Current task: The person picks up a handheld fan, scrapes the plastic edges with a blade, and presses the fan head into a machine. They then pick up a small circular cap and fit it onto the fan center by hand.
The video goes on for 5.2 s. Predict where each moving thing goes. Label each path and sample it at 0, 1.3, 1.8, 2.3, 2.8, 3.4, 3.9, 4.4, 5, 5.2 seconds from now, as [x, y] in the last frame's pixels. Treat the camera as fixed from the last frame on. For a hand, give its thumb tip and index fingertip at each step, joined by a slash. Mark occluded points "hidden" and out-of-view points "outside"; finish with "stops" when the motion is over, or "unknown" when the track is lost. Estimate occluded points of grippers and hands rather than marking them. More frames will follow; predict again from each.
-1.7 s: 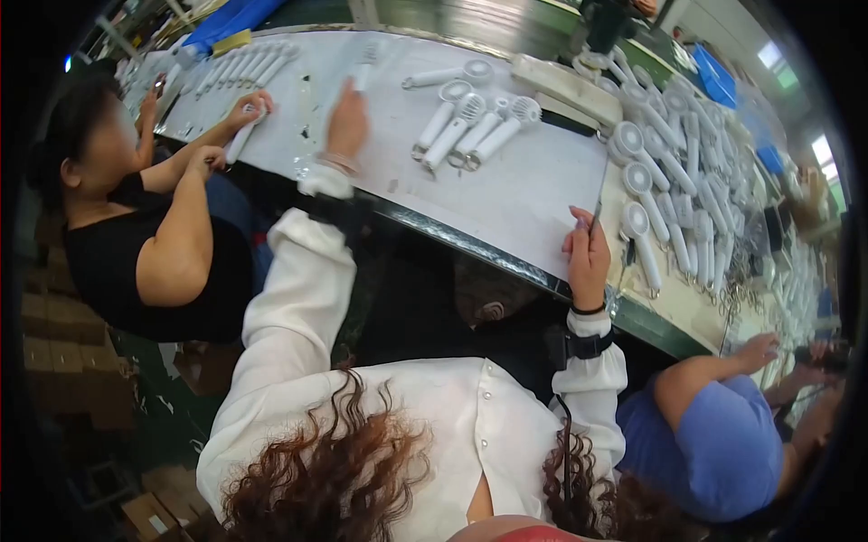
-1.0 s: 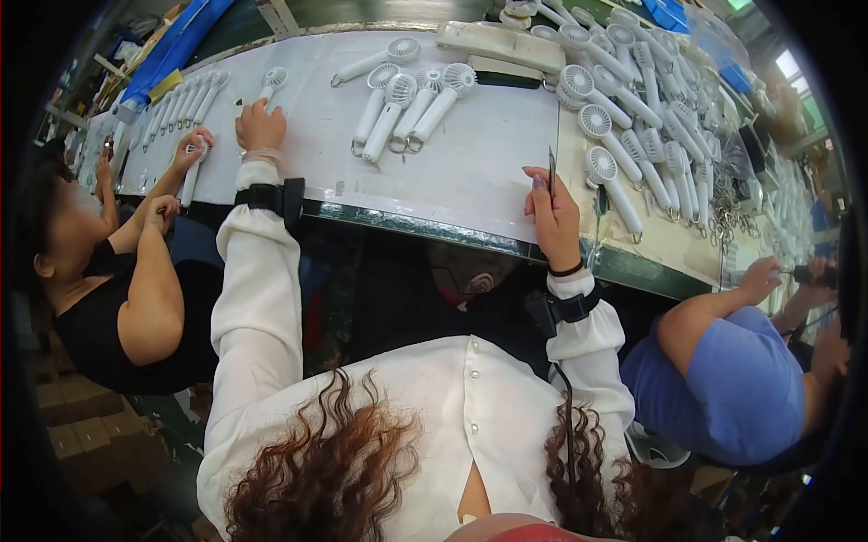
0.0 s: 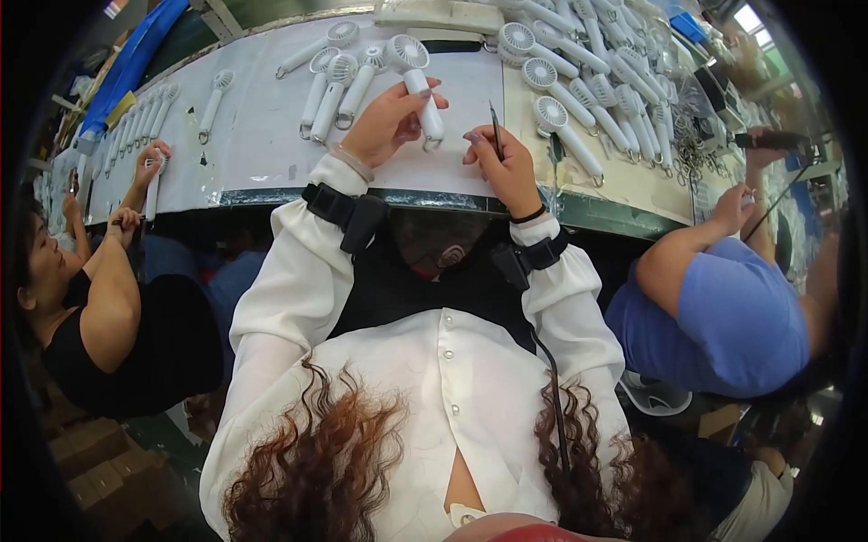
white handheld fan: [419, 89] [438, 108] [439, 116] [438, 110] [442, 115] [432, 131] [438, 185] [442, 185] [414, 166] [415, 164]
metal utility blade: [496, 131] [494, 119] [493, 119] [492, 118] [491, 118] [491, 118] [478, 115] [479, 114] [444, 151] [435, 154]
left hand: [425, 92]/[439, 88] [439, 132]/[440, 119] [440, 136]/[431, 122] [442, 129]/[430, 116] [447, 136]/[431, 117] [443, 153]/[439, 129] [437, 186]/[447, 165] [427, 196]/[430, 162] [393, 183]/[390, 152] [390, 180]/[388, 152]

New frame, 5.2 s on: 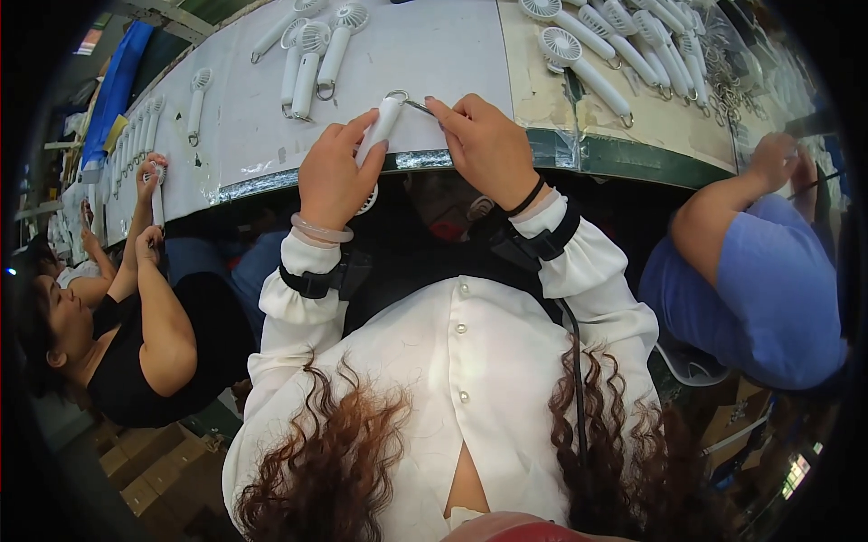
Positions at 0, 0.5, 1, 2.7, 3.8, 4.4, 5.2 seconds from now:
white handheld fan: [378, 137] [377, 136] [378, 136] [378, 138] [382, 157] [363, 88] [383, 61]
metal utility blade: [426, 110] [420, 110] [419, 110] [421, 112] [443, 96] [453, 69] [482, 57]
left hand: [381, 146]/[374, 116] [382, 146]/[374, 117] [384, 147]/[376, 117] [385, 145]/[377, 117] [395, 156]/[398, 124] [330, 79]/[383, 65] [417, 73]/[412, 54]
right hand: [452, 127]/[430, 105] [451, 129]/[426, 105] [449, 132]/[426, 107] [454, 133]/[425, 110] [435, 113]/[436, 94] [442, 91]/[439, 88] [479, 74]/[477, 62]

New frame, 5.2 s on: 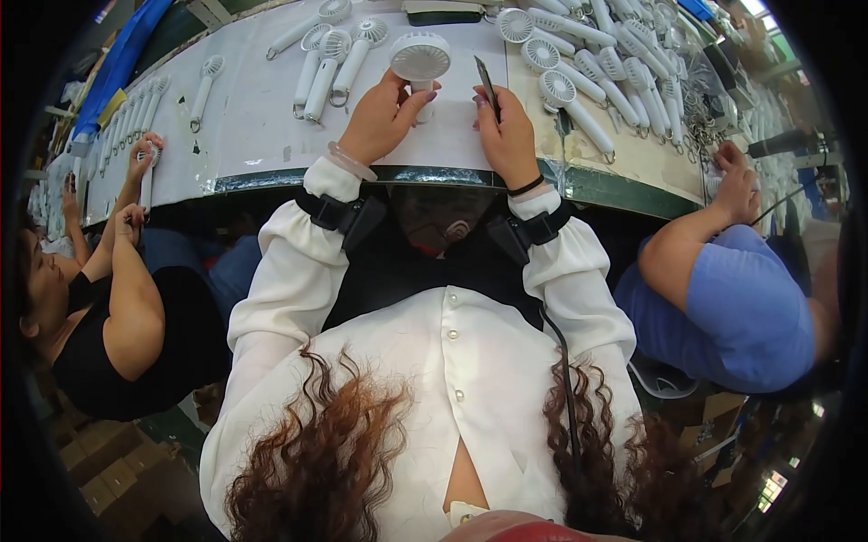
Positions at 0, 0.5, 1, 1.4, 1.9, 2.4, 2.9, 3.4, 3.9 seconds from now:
white handheld fan: [420, 75] [422, 77] [424, 75] [421, 70] [215, 82] [201, 90] [195, 93] stops
metal utility blade: [487, 88] [486, 88] [488, 89] [491, 87] [492, 93] [488, 96] [489, 95] [574, 81] [549, 89]
white handheld fan: [578, 114] [578, 114] [578, 114] [578, 114] [578, 114] [578, 114] [578, 114] [572, 108] [545, 107]
left hand: [432, 94]/[427, 76] [429, 107]/[420, 83] [431, 121]/[408, 87] [434, 110]/[412, 81] [222, 93]/[215, 83] [213, 104]/[211, 92] [359, 69]/[350, 63] [423, 126]/[417, 112] [419, 133]/[418, 118]
right hand: [483, 103]/[481, 92] [482, 102]/[480, 91] [483, 103]/[484, 92] [486, 103]/[485, 90] [489, 107]/[484, 97] [486, 109]/[482, 99] [486, 112]/[482, 101] [562, 107]/[577, 96] [538, 116]/[554, 106]

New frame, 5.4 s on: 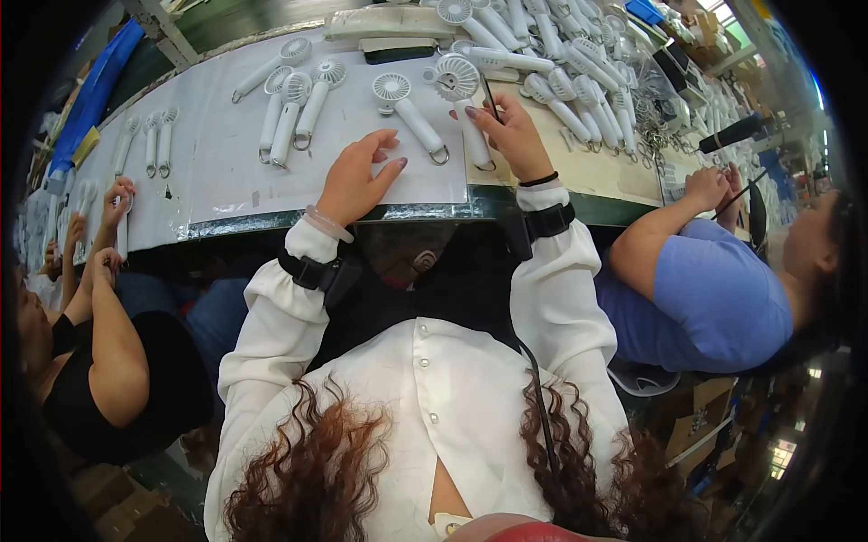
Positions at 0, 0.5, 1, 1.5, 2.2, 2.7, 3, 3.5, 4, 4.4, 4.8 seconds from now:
metal utility blade: [490, 98] [454, 97] [486, 101] [467, 134] stops
white handheld fan: [465, 111] [442, 111] [439, 117] [439, 117] [439, 110] [387, 115] [390, 101] [372, 139] [366, 174] [386, 198] [387, 205]
white handheld fan: [557, 107] [557, 107] [557, 107] [554, 103] [500, 114] stops
small round white cap: hidden hidden hidden hidden hidden hidden [383, 81] [382, 108] [391, 148] [419, 165] [425, 161]
left hand: [402, 164]/[393, 135] [419, 168]/[413, 137] [417, 182]/[417, 151] [411, 185]/[415, 157] [400, 186]/[403, 158] [361, 166]/[355, 144] [352, 137]/[349, 114] [368, 133]/[383, 119] [369, 168]/[377, 156] [389, 185]/[400, 181] [387, 181]/[400, 190]
right hand: [469, 112]/[480, 110] [436, 114]/[455, 108] [477, 125]/[486, 108] [547, 113]/[557, 100] [435, 126]/[447, 101] [397, 138]/[414, 122] [402, 130]/[402, 134] [382, 172]/[374, 181] [389, 164]/[395, 131] [424, 172]/[419, 154] [430, 158]/[418, 146]

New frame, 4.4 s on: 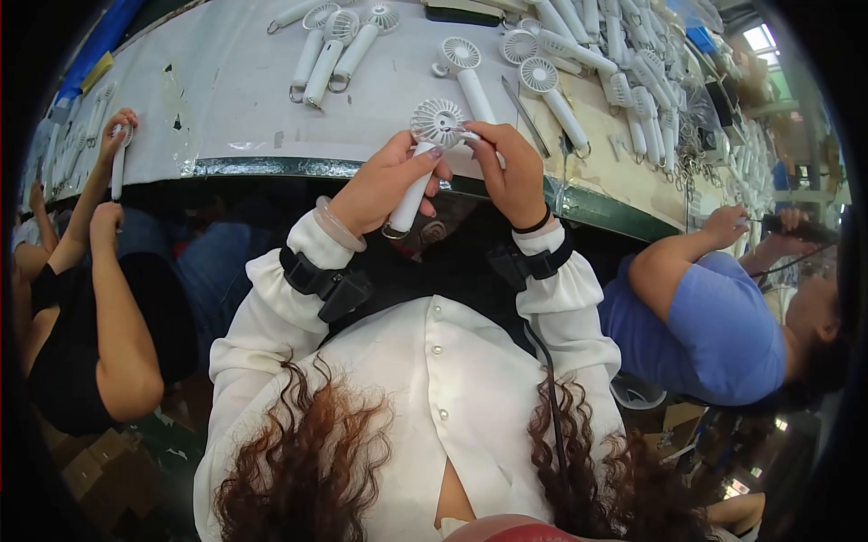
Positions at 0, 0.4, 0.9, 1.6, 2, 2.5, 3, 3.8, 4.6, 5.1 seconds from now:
white handheld fan: [422, 163] [421, 170] [417, 182] [418, 188] [417, 189] [417, 190] [415, 194] stops
small round white cap: [468, 134] [475, 132] [468, 144] [454, 157] [459, 151] [454, 156] [453, 161] [451, 163] [447, 155] [444, 155]
left hand: [432, 149]/[442, 147] [431, 145]/[441, 157] [440, 153]/[432, 174] [449, 167]/[434, 188] [444, 160]/[439, 177] [430, 155]/[433, 183] [428, 160]/[433, 189] [437, 161]/[436, 189] [419, 154]/[425, 190] [426, 154]/[425, 185]
right hand: [472, 143]/[470, 123] [481, 130]/[470, 114] [477, 156]/[465, 128] [465, 168]/[451, 142] [467, 166]/[455, 140] [465, 169]/[453, 142] [463, 174]/[451, 150] [468, 171]/[451, 154] [473, 169]/[445, 153] [476, 173]/[444, 155]

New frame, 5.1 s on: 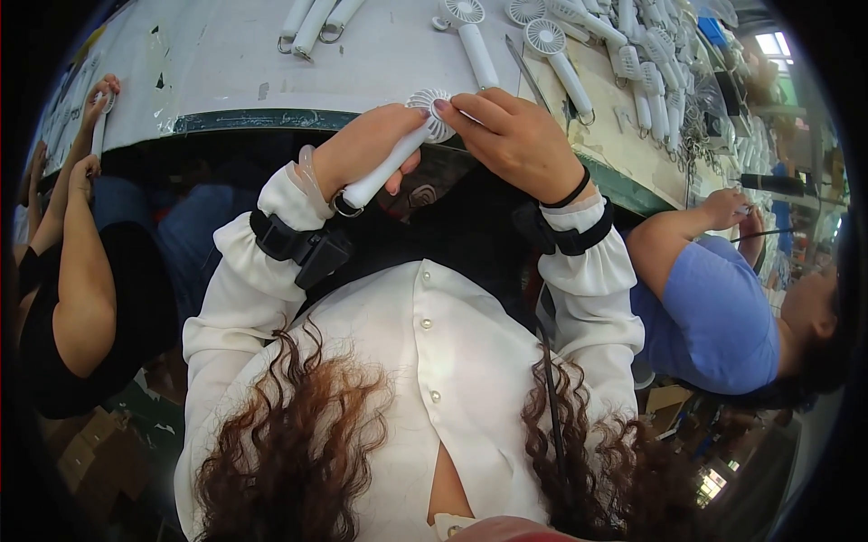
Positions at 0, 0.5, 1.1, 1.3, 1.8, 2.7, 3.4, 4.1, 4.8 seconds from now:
white handheld fan: [401, 150] [401, 150] [403, 147] [402, 147] [399, 148] hidden [402, 135] [420, 115] [385, 81]
small round white cap: [442, 111] [445, 110] [441, 104] [440, 103] [439, 105] [436, 103] [435, 96] [443, 80] [405, 38]
right hand: [475, 132]/[443, 110] [466, 125]/[446, 105] [454, 111]/[443, 94] [453, 114]/[444, 100] [458, 118]/[444, 103] [468, 125]/[443, 106] [464, 119]/[447, 94] [446, 86]/[443, 53] [492, 6]/outside

